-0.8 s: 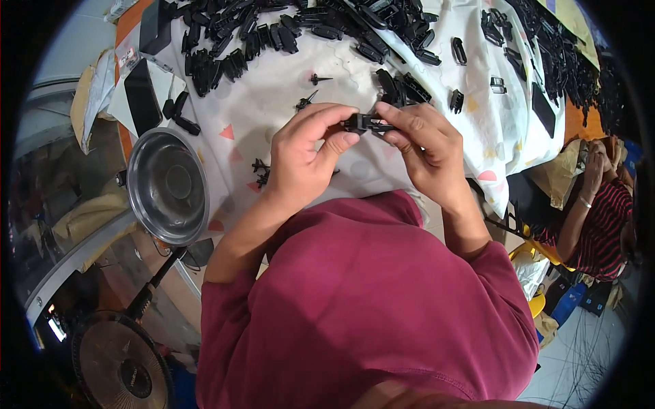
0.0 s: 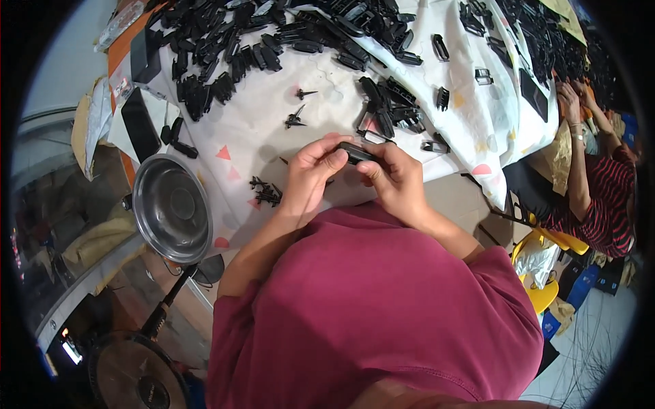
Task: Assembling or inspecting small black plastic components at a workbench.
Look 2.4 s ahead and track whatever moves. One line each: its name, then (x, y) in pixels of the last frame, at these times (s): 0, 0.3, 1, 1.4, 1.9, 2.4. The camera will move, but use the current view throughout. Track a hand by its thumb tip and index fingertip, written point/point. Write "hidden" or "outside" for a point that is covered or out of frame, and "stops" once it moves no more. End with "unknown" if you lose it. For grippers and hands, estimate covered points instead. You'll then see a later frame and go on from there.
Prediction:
black plastic clip assembly: (355, 153) (330, 106) (333, 121) (318, 133) (315, 129) (315, 142)
open black plastic clip frame: (375, 136) (377, 137) (379, 117) (366, 126) (362, 125) (358, 127)
small black plastic insert: (294, 121) (311, 118) (365, 113) (349, 121) (347, 123) (342, 129)
left hand: (341, 149)/(350, 138) (340, 109)/(344, 101) (363, 124)/(370, 105) (353, 131)/(352, 102) (351, 133)/(348, 106) (352, 136)/(336, 110)
right hand: (358, 166)/(362, 152) (378, 158)/(381, 142) (391, 113)/(384, 94) (379, 115)/(369, 109) (360, 114)/(364, 119) (372, 113)/(375, 118)

